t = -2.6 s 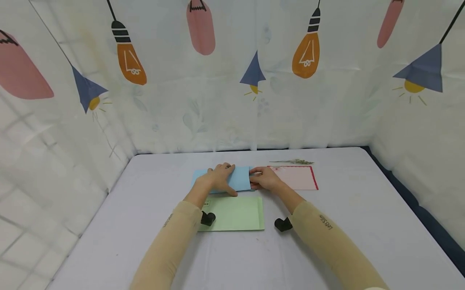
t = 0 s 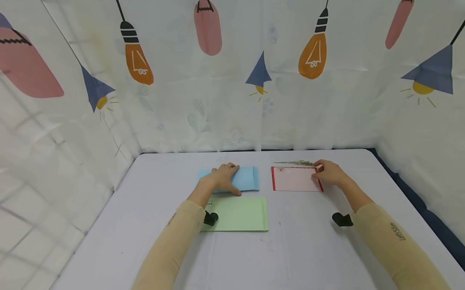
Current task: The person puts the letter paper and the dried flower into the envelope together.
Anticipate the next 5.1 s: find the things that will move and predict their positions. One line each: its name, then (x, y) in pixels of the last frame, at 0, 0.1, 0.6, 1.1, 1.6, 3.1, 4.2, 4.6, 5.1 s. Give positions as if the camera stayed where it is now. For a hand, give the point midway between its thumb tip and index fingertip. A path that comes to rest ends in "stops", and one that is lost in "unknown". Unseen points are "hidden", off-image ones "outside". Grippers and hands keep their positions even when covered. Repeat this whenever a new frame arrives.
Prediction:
pink letter paper with red border: (296, 179) (296, 179) (296, 179) (296, 178) (294, 180) (287, 176) (277, 179) (277, 180) (271, 179)
right hand: (308, 172) (308, 172) (308, 174) (309, 174) (309, 173) (303, 168) (291, 171) (291, 174) (283, 171)

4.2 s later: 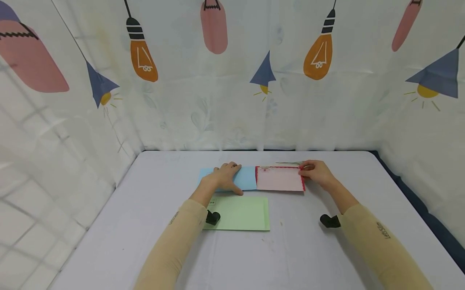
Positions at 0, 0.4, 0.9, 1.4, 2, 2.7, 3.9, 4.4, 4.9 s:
pink letter paper with red border: (280, 179) (279, 180) (273, 179) (271, 178) (269, 177) (265, 177) (258, 177) hidden hidden
right hand: (293, 172) (293, 174) (286, 171) (280, 170) (276, 172) (267, 174) (253, 175) (249, 176) (256, 175)

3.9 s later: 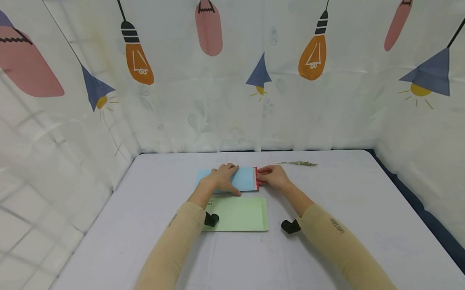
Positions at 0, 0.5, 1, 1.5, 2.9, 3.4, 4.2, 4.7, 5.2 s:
dried flower sprig: (298, 163) (298, 163) (298, 163) (298, 163) (295, 163) (294, 161) (283, 171) (276, 175) (270, 175)
right hand: (250, 175) (246, 176) (253, 176) (274, 172) (304, 165) (304, 166) (291, 175) (286, 178) (280, 179)

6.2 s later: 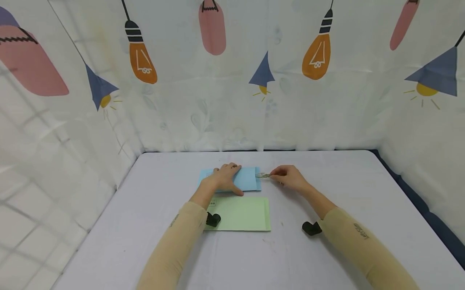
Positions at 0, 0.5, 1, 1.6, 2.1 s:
right hand: (266, 178) (255, 178) (252, 176) (251, 176) unknown

